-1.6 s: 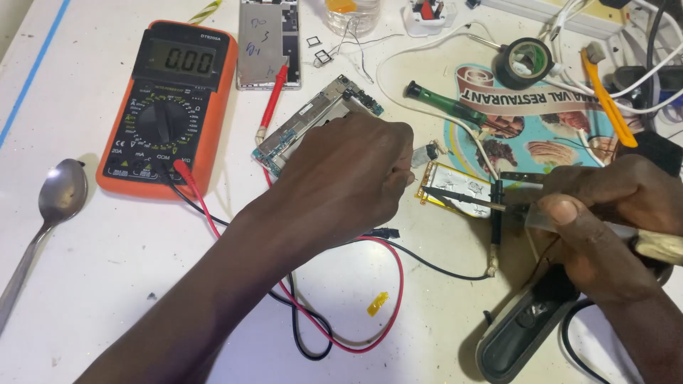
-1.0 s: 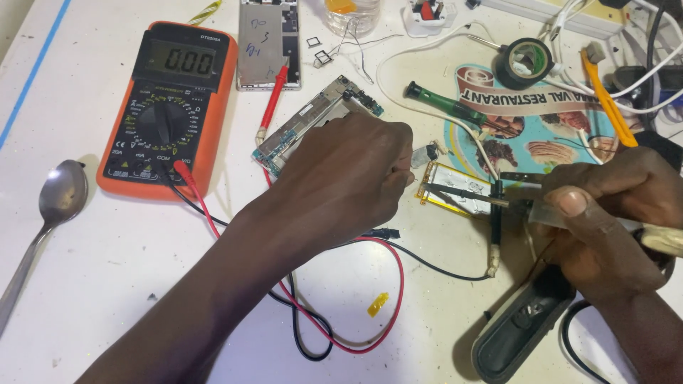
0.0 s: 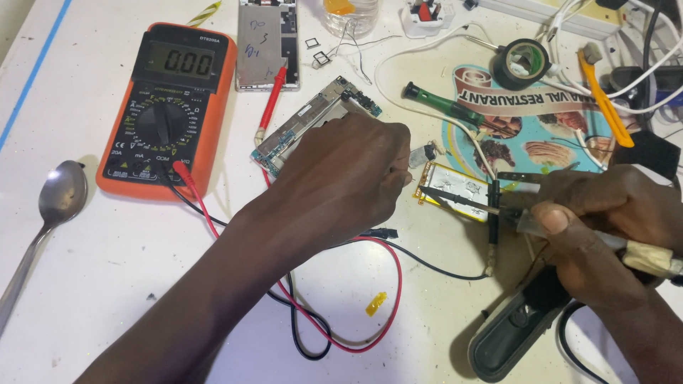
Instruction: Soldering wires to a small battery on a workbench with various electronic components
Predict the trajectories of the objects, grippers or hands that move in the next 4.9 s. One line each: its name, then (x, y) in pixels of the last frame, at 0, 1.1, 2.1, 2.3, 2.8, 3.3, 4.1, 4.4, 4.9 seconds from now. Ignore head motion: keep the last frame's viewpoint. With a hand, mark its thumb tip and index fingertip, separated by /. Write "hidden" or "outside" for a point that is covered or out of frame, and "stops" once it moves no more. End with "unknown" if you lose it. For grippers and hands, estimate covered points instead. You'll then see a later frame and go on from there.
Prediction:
soldering iron with clear handle: (531, 223) (548, 201) (538, 210) (533, 219) (526, 227) (529, 224) stops
left hand: (375, 171)/(379, 188) (382, 176)/(385, 193) (387, 168)/(382, 179) (389, 164)/(384, 175) (387, 166)/(382, 176) (383, 167)/(382, 179) (387, 166)/(382, 179) (391, 166)/(385, 175) (384, 169)/(383, 181)
right hand: (551, 207)/(577, 222) (572, 179)/(580, 190) (555, 188)/(579, 201) (553, 203)/(578, 217) (539, 211)/(565, 232) (553, 213)/(571, 218) (553, 211)/(579, 220) (550, 211)/(580, 222) (554, 207)/(585, 222)

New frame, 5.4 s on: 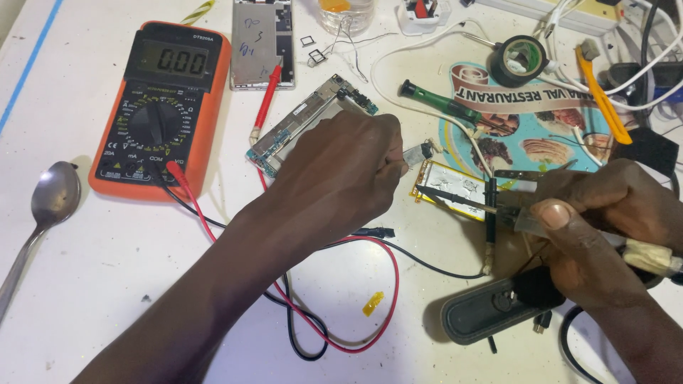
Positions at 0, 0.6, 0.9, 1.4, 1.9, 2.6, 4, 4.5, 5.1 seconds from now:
soldering iron with clear handle: (526, 221) (530, 216) (531, 216) (531, 216) (528, 217) (490, 165) (551, 151) (540, 159) (535, 155)
flat battery with yellow edges: (450, 191) (450, 191) (450, 191) (450, 191) (450, 191) (450, 191) (496, 187) stops
thin solder wire: hidden hidden hidden hidden hidden (412, 108) (424, 186) (429, 189) (432, 144)
left hand: (377, 166)/(379, 179) (379, 167)/(376, 179) (381, 167)/(376, 176) (380, 168)/(379, 178) (379, 167)/(376, 181) (395, 101)/(386, 118) (451, 203)/(458, 195) (438, 211)/(447, 206) (430, 177)/(442, 174)
right hand: (546, 201)/(568, 220) (554, 203)/(575, 210) (557, 204)/(578, 212) (557, 202)/(579, 207) (553, 202)/(577, 214) (451, 223)/(465, 145) (512, 185)/(540, 142) (514, 185)/(532, 149) (507, 182)/(528, 148)

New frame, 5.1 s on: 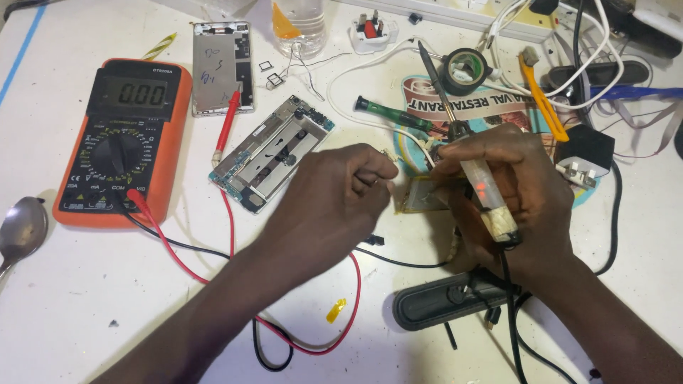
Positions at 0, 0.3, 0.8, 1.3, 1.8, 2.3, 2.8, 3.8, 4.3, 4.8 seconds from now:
soldering iron with clear handle: (470, 160) (471, 162) (460, 163) (642, 105) (661, 122) (464, 222) (445, 236) (415, 262) (419, 243) (428, 243)
flat battery with yellow edges: (429, 194) (415, 199) (401, 192) (390, 192) stops
oblong black and silver device: (456, 299) (456, 299) (459, 298) (474, 265) (384, 164) (359, 141) stops
left hand: (382, 186)/(395, 182) (336, 160)/(360, 146) (367, 197)/(378, 195) (494, 362)/(471, 280) (386, 155)/(410, 166) (353, 145)/(349, 156) (359, 151)/(341, 171) (363, 156)/(347, 176) (366, 153)/(340, 176) (366, 151)/(328, 175)
right hand: (451, 186)/(461, 154) (439, 180)/(454, 149) (442, 204)/(439, 165) outside/(637, 82) outside/(654, 111) (450, 211)/(466, 207) (433, 226)/(459, 234) (402, 249)/(421, 262) (404, 229)/(416, 239) (414, 225)/(431, 238)

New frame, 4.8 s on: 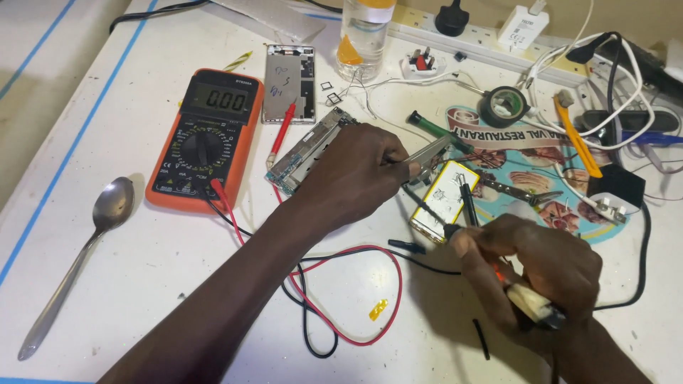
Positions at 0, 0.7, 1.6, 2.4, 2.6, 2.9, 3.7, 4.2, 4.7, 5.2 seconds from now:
soldering iron with clear handle: (476, 251) (522, 221) (479, 260) (585, 187) (578, 177) (537, 191) (518, 176) (582, 174) (584, 165) (595, 160)
flat battery with yellow edges: (445, 201) (445, 201) (445, 201) (445, 201) (445, 201) (445, 201) (461, 183) stops
oblong black and silver device: (422, 158) (421, 155) (416, 157) (402, 156) (407, 148) stops
black multimeter probe: (470, 206) (470, 206) (470, 206) (470, 206) (470, 206) (481, 218) (476, 198) stops
left hand: (417, 167)/(382, 184) (404, 163)/(381, 186) (410, 162)/(388, 186) (377, 137)/(396, 140) (438, 177)/(441, 153) (468, 213)/(466, 212) (464, 244)/(460, 238) (492, 278)/(497, 261) (508, 250)/(500, 244) (443, 226)/(433, 220)
right hand: (464, 234)/(478, 247) (524, 209)/(553, 221) (469, 247)/(488, 260) (585, 172)/(602, 181) (604, 164)/(558, 164) (494, 213)/(517, 181) (482, 205)/(496, 170) (556, 172)/(568, 166) (561, 165)/(564, 156) (613, 154)/(590, 155)

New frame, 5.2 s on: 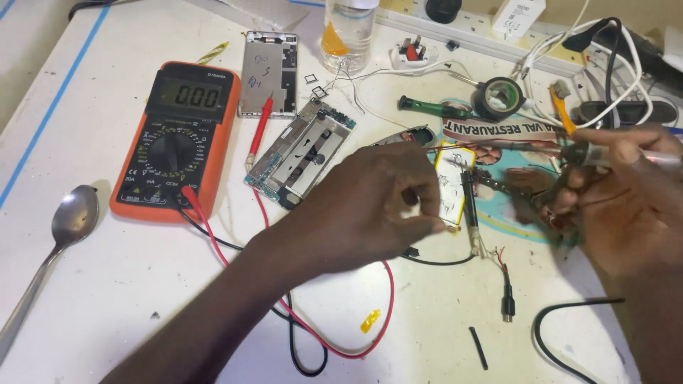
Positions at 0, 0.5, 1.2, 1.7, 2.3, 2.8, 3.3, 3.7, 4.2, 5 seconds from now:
soldering iron with clear handle: (598, 156) (555, 218) (546, 217) (543, 217) (543, 218) (541, 219) (543, 218) (541, 219) stops
left hand: (438, 230)/(427, 225) (411, 222)/(407, 231) (413, 221)/(409, 229) (408, 223)/(410, 225) (407, 223)/(408, 226) (409, 223)/(411, 227) (406, 223)/(407, 225) (404, 223)/(407, 227) (405, 223)/(409, 226) (406, 224)/(412, 230)
right hand: (618, 149)/(592, 149) (562, 213)/(573, 206) (556, 213)/(568, 207) (551, 212)/(564, 209) (548, 215)/(562, 210) (552, 214)/(562, 209) (548, 214)/(564, 209) (549, 214)/(563, 210) (549, 217)/(562, 209) (550, 228)/(561, 214)

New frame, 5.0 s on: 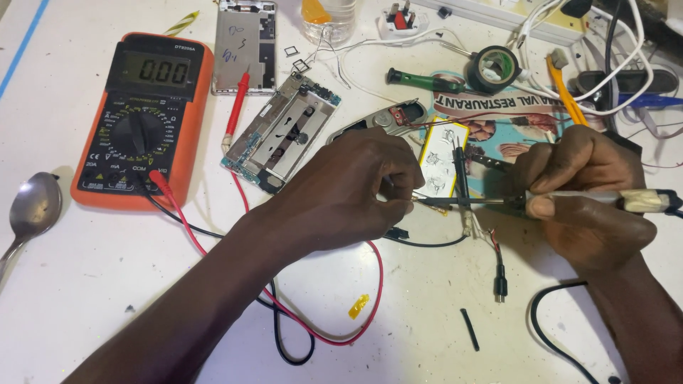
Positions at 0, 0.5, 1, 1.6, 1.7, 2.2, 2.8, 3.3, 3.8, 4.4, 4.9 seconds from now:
left hand: (393, 206)/(399, 213) (390, 204)/(395, 210) (390, 207)/(393, 212) (386, 209)/(399, 217) (386, 210)/(396, 217) (398, 197)/(392, 207) (410, 187)/(407, 200) (407, 199)/(406, 212) (393, 192)/(403, 202) (393, 197)/(396, 209) (390, 194)/(398, 206)
right hand: (543, 206)/(555, 191) (551, 196)/(555, 186) (549, 199)/(553, 187) (549, 197)/(550, 185) (547, 199)/(553, 185) (547, 197)/(552, 184) (544, 202)/(549, 186) (539, 207)/(553, 190) (533, 209)/(552, 191) (542, 195)/(554, 185) (542, 188)/(549, 182)

